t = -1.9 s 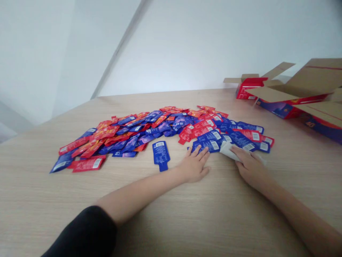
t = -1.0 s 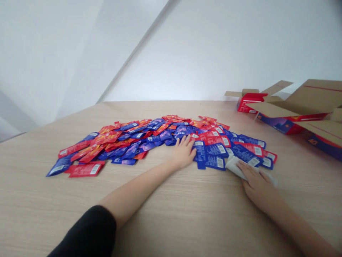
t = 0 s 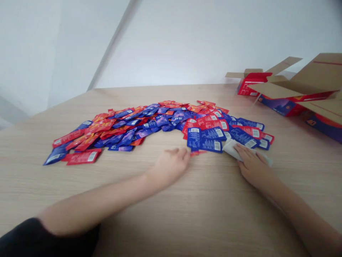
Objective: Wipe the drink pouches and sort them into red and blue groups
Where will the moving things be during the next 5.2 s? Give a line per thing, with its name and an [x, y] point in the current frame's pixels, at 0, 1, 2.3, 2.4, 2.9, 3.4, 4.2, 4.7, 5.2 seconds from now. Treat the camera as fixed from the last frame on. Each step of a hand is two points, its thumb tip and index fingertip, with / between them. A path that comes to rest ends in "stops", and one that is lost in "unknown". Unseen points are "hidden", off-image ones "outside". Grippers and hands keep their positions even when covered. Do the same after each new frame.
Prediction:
white folded tissue: [240, 151] [241, 151] [199, 171] [208, 168] [209, 159] [205, 170] [249, 117] [240, 143] [238, 169]
red drink pouch: [193, 153] [192, 189] [188, 184] [192, 182] [195, 180] [190, 181] [197, 165] [189, 137] [194, 188]
left hand: [183, 157]/[185, 155] [192, 193]/[186, 170] [183, 214]/[181, 190] [183, 213]/[181, 193] [184, 213]/[183, 186] [183, 212]/[180, 186] [196, 186]/[205, 171] [183, 143]/[189, 136] [194, 181]/[194, 172]
right hand: [241, 159]/[234, 148] [242, 159]/[236, 147] [199, 186]/[192, 167] [201, 182]/[196, 164] [216, 168]/[209, 151] [200, 185]/[194, 167] [256, 111]/[253, 107] [239, 134]/[232, 134] unknown

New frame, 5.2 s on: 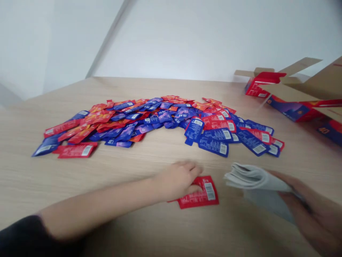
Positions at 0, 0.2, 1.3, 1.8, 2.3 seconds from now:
white folded tissue: [246, 175] [244, 187] [220, 178] [207, 181] [232, 144]
red drink pouch: [197, 193] [200, 190] [193, 191] [189, 190] [201, 139]
left hand: [198, 185]/[198, 175] [190, 209]/[191, 194] [179, 224]/[181, 201] [180, 216]/[181, 197] [209, 154]/[212, 143]

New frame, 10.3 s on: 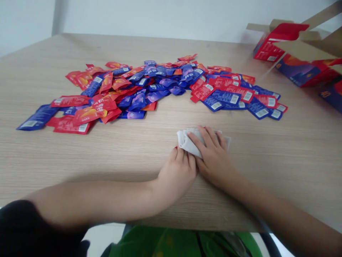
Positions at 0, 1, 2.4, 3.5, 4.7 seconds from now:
white folded tissue: [199, 141] [192, 136] [187, 142] [189, 138] [234, 114]
red drink pouch: hidden [187, 148] [203, 130] [203, 128] [203, 137]
right hand: [194, 151]/[189, 134] [192, 146]/[189, 131] [191, 148]/[186, 132] [194, 144]/[188, 129] [232, 124]/[230, 106]

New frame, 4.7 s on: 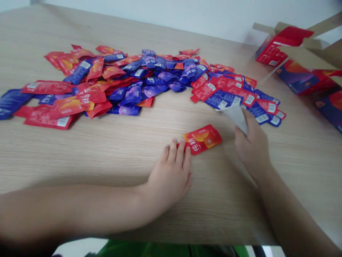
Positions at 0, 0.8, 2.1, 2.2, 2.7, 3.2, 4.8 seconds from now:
white folded tissue: [237, 118] [189, 142] [226, 122] [220, 124] [221, 125] [221, 124] [201, 142]
red drink pouch: [201, 140] [203, 132] [192, 140] [192, 139] [200, 144] [201, 144] [191, 149]
left hand: [190, 172]/[189, 148] [190, 171]/[187, 150] [190, 142]/[184, 125] [190, 145]/[186, 127] [188, 153]/[190, 143] [205, 168]/[207, 143] [188, 167]/[187, 151]
right hand: [233, 129]/[233, 109] [197, 147]/[189, 131] [229, 129]/[225, 114] [224, 131]/[224, 116] [221, 135]/[221, 120] [222, 135]/[222, 120] [210, 155]/[192, 146]

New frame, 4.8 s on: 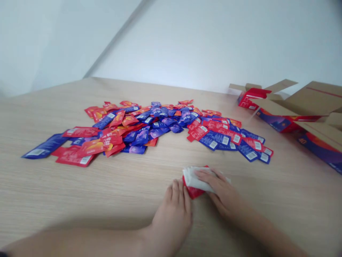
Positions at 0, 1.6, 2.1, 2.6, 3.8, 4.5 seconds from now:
white folded tissue: [202, 179] [242, 119] stops
red drink pouch: [196, 188] [185, 191] [193, 191] [194, 170] [246, 168] [246, 168]
left hand: [189, 209]/[187, 190] [165, 175]/[174, 171] [165, 184]/[172, 174] [159, 168]/[164, 169] [158, 148]/[150, 129] [206, 175]/[203, 149]
right hand: [209, 194]/[192, 184] [186, 103]/[187, 101] unknown

